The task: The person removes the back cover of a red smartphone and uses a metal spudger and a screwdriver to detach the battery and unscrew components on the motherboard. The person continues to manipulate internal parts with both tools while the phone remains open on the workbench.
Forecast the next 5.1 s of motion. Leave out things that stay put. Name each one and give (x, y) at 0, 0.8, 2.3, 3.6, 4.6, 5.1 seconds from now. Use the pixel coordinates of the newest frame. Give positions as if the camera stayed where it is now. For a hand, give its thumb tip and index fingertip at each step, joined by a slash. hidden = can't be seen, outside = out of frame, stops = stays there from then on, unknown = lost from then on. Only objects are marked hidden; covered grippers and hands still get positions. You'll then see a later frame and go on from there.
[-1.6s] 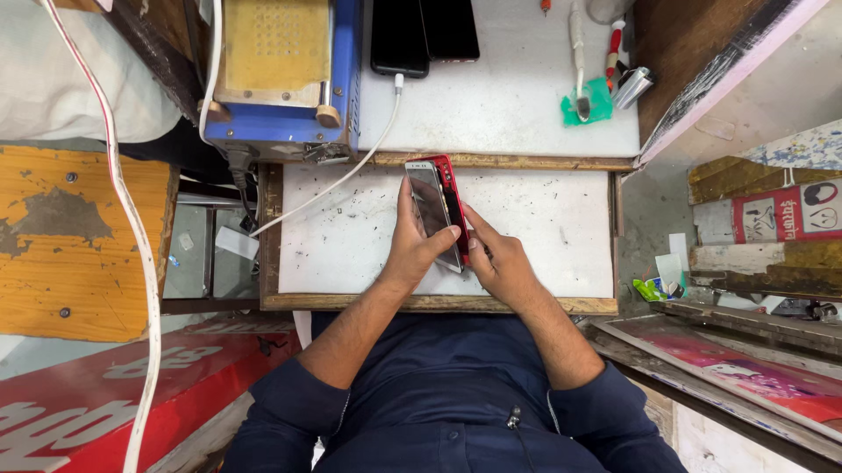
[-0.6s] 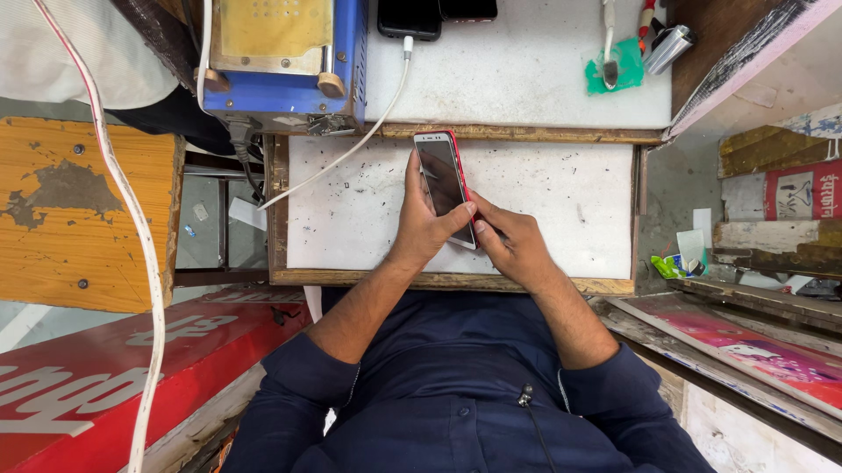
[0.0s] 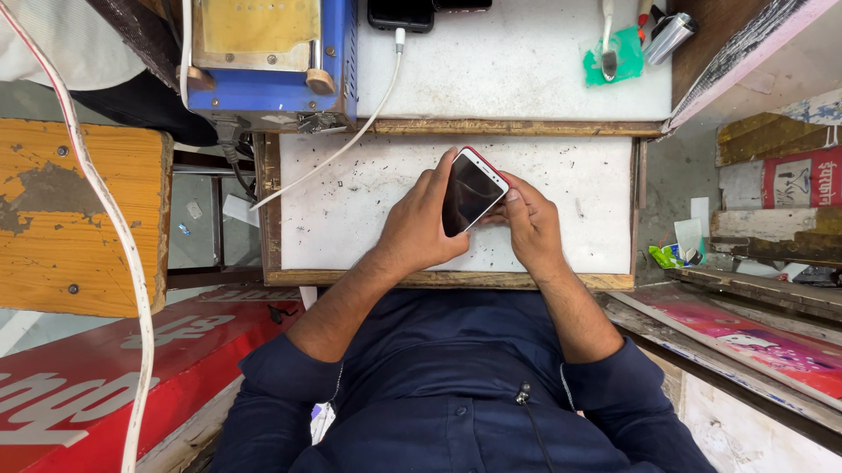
smartphone body: (467, 197) (490, 218) (477, 217) (455, 208) (518, 198) (513, 201)
red phone back cover: (485, 160) (508, 181) (471, 202) (441, 191) (518, 195) (512, 199)
left hand: (464, 233)/(449, 145) (465, 253)/(495, 177) (442, 216)/(436, 184) (444, 212)/(431, 174) (491, 265)/(489, 227) (464, 243)/(469, 221)
right hand: (510, 186)/(491, 170) (523, 191)/(507, 189) (536, 213)/(509, 202) (468, 193)/(458, 188) (573, 160)/(533, 124) (557, 156)/(524, 132)

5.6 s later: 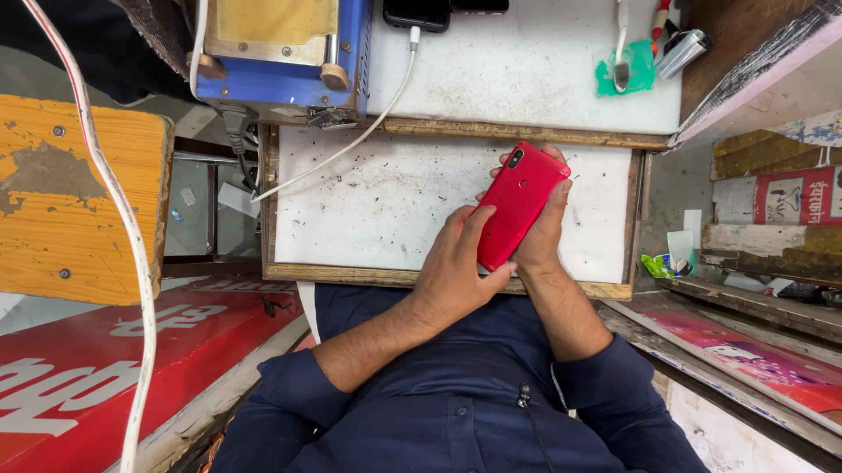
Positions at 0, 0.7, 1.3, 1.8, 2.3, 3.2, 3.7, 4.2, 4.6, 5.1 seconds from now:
smartphone body: (518, 208) (516, 209) (533, 219) (514, 206) (499, 208) (496, 224) (496, 224) (496, 224) (496, 224) (481, 215)
red phone back cover: (517, 206) (516, 206) (516, 206) (452, 185) (416, 207) (416, 207) (416, 207) (416, 207) (416, 207) (403, 183)
black phone battery: hidden hidden hidden (505, 218) (489, 217) (486, 233) (486, 233) (486, 233) (486, 233) (474, 217)
left hand: (512, 271)/(489, 204) (505, 269)/(486, 226) (489, 270)/(472, 231) (407, 215)/(423, 201) (362, 198)/(356, 181) (258, 103)/(262, 101) (254, 141)/(267, 152) (251, 140)/(265, 149) (340, 200)/(328, 184) (450, 257)/(456, 203)
right hand: (573, 182)/(540, 146) (576, 187)/(541, 147) (575, 187)/(538, 155) (572, 170)/(531, 149) (559, 180)/(553, 145) (647, 201)/(665, 173) (638, 232)/(634, 208) (639, 234)/(631, 210) (615, 208)/(618, 186) (549, 202)/(533, 181)

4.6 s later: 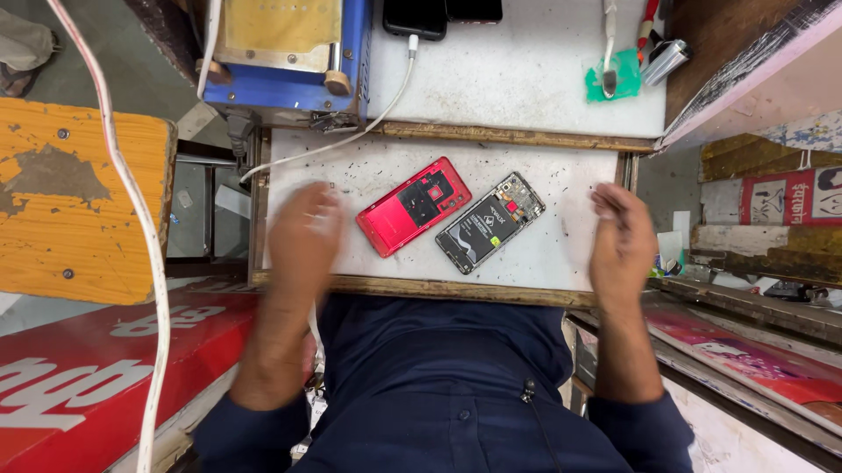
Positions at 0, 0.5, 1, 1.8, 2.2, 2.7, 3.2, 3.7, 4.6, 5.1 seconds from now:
smartphone body: (491, 222) (477, 215) (469, 216) (472, 216) (475, 217) (474, 216) (469, 218) (482, 215) stops
red phone back cover: (413, 206) (403, 185) (384, 172) stops
black phone battery: (480, 230) (470, 217) (460, 219) (467, 218) (469, 219) (468, 219) (460, 222) (473, 218) stops
left hand: (339, 202)/(328, 186) (447, 257)/(453, 205) (392, 218)/(382, 182) (466, 257)/(459, 217) (467, 256)/(459, 214) (469, 258)/(462, 207) (444, 264)/(436, 214) (456, 252)/(449, 210) (451, 235)/(446, 208) (452, 233)/(448, 206)
right hand: (607, 209)/(609, 187) (543, 203)/(527, 183) (526, 220)/(518, 197) (497, 237)/(502, 233) (501, 236)/(514, 233) (496, 230)/(503, 233) (483, 246)/(486, 207) (542, 173)/(553, 137) unknown

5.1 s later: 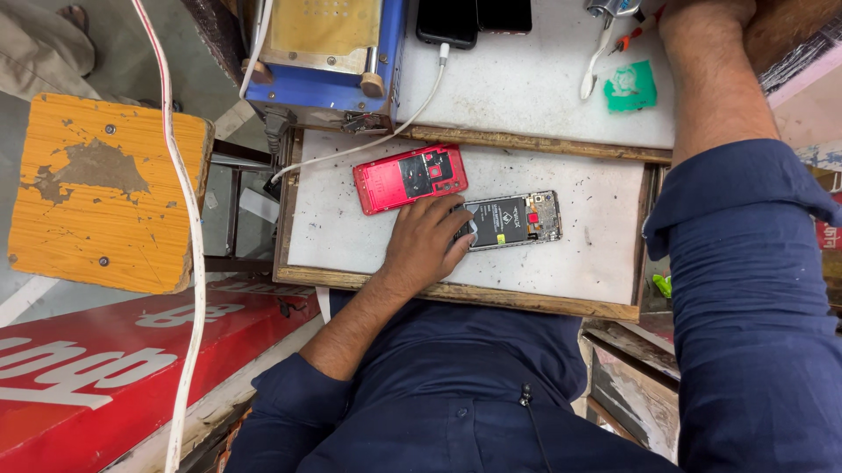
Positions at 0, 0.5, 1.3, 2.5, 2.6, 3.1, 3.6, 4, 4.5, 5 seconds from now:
smartphone body: (505, 221) (507, 222) (499, 223) (496, 223) (496, 223) (499, 192) (512, 179) stops
black phone battery: (496, 222) (496, 223) (489, 224) (484, 226) (482, 226) (497, 188) (514, 175) stops
flat metal spudger: hidden hidden (453, 233) (452, 230) (445, 243) (429, 221) (472, 191) (480, 192) (480, 185) (477, 171)
left hand: (470, 241)/(467, 214) (465, 234)/(462, 212) (438, 229)/(445, 233) (446, 234)/(444, 226) (445, 240)/(444, 236) (410, 235)/(419, 220) (465, 207)/(473, 186) (471, 213)/(477, 190) (471, 208)/(476, 186) (453, 191)/(468, 174)

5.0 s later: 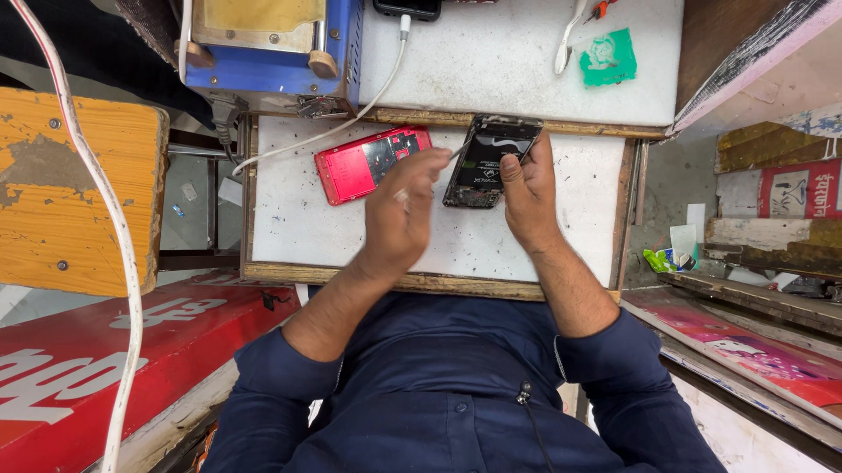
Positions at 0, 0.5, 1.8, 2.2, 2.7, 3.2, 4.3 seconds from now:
smartphone body: (491, 162) (520, 146) (523, 173) (514, 173) (445, 166) (360, 217) (471, 210)
black phone battery: (492, 158) hidden (522, 178) (520, 192) (487, 200) (383, 151) (378, 160)
flat metal spudger: (453, 154) (494, 150) (487, 189) hidden hidden hidden (447, 204)
left hand: (428, 176)/(444, 158) (491, 191)/(494, 168) (484, 175)/(490, 179) (453, 178)/(460, 178) (405, 185)/(404, 178) (301, 217)/(312, 213) (443, 212)/(450, 193)
right hand: (507, 154)/(510, 125) (507, 158)/(557, 103) (553, 164)/(546, 130) (549, 156)/(548, 112) (503, 179)/(505, 146) (423, 180)/(412, 137) (552, 174)/(552, 146)

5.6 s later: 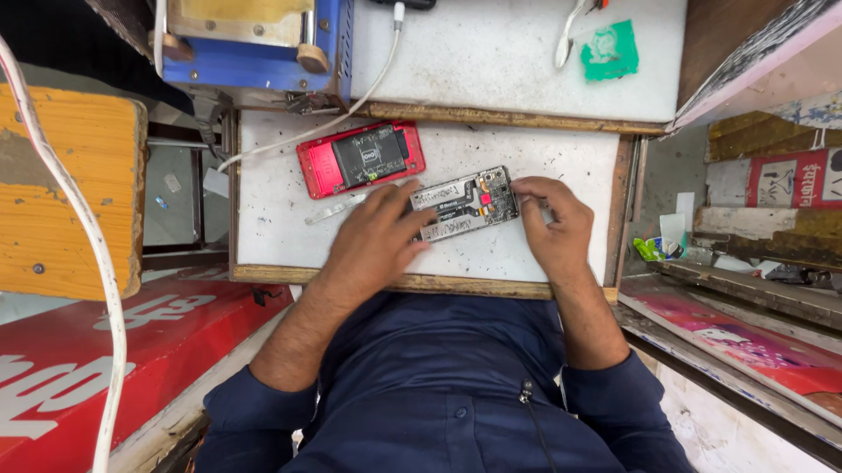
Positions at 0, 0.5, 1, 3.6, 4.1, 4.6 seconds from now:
flat metal spudger: (338, 208) (362, 199) hidden (327, 213) (327, 213) hidden
left hand: (425, 249)/(429, 213) (360, 223)/(350, 211) (382, 208)/(374, 198) (428, 212)/(410, 207) (428, 212)/(428, 190) (426, 219)/(422, 204)
right hand: (527, 196)/(519, 184) (484, 230)/(481, 183) (499, 203)/(506, 168) unknown

